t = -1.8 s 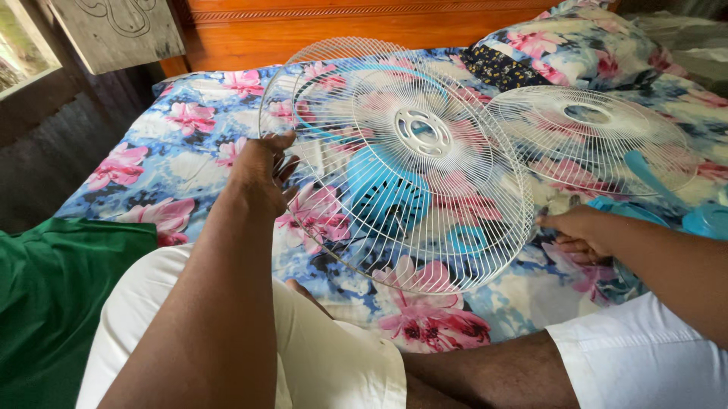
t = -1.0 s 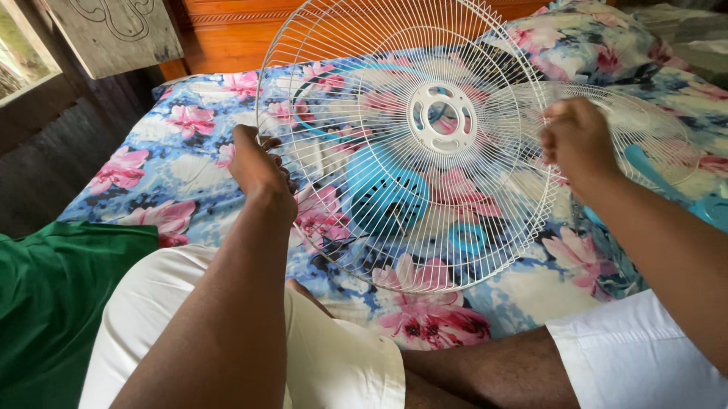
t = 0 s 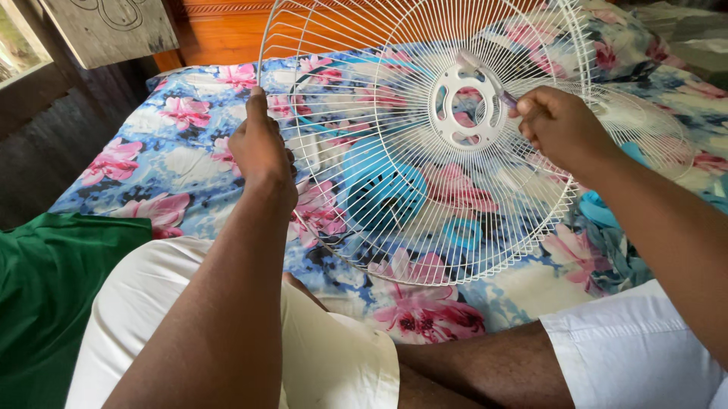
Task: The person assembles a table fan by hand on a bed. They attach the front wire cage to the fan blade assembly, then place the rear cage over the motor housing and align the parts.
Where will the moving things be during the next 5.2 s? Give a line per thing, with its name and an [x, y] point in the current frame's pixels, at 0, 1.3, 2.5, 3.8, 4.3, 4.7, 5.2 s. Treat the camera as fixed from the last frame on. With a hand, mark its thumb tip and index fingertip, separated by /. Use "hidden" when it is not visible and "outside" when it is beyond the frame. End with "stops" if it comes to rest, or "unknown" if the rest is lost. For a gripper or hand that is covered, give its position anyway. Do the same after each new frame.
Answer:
white wire fan cage with open hub: [432, 119] [432, 120] [456, 121] [460, 114] [440, 118] [433, 120] [425, 120]
small purple-handled brush: [489, 83] [482, 101] [509, 13] [444, 156] [640, 23] [538, 186] [573, 204]
left hand: [252, 91]/[264, 135] [256, 94]/[270, 134] [262, 84]/[277, 126] [266, 82]/[280, 124] [261, 90]/[273, 133] [260, 97]/[275, 134] [261, 107]/[275, 140]
right hand: [521, 114]/[511, 122] [509, 128]/[504, 139] [505, 56]/[496, 51] [483, 174]/[483, 176] [657, 65]/[663, 71] [569, 191]/[576, 199] [600, 153]/[600, 162]

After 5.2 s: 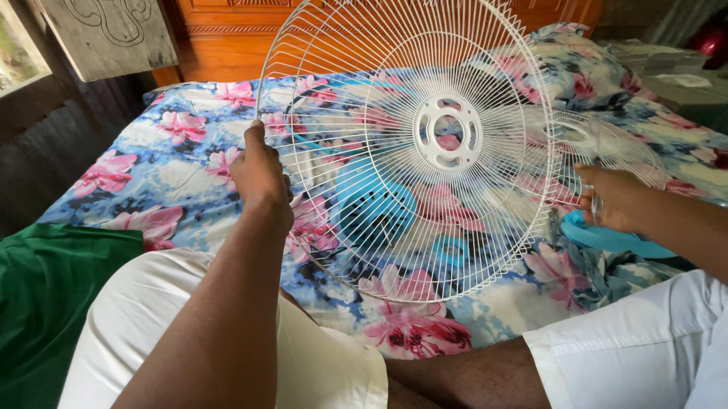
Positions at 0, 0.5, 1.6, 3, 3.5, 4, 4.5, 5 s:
white wire fan cage with open hub: [412, 142] [439, 127] [565, 142] [583, 158] stops
blue fan motor housing with cord: [374, 204] [374, 204] [374, 204] [401, 189] [391, 210] [395, 212] [390, 208] [412, 213]
left hand: [256, 125]/[268, 157] [254, 130]/[270, 160] [336, 171]/[322, 188] [387, 172]/[382, 150] [368, 147]/[386, 159] [374, 150]/[398, 164] [364, 148]/[387, 166] [378, 176]/[397, 209]
right hand: [580, 174]/[580, 183] [601, 163]/[582, 166] [607, 144]/[596, 149] [425, 204]/[426, 182] [412, 237]/[415, 172] [517, 91]/[506, 58] [580, 77]/[531, 123] [441, 185]/[414, 237]

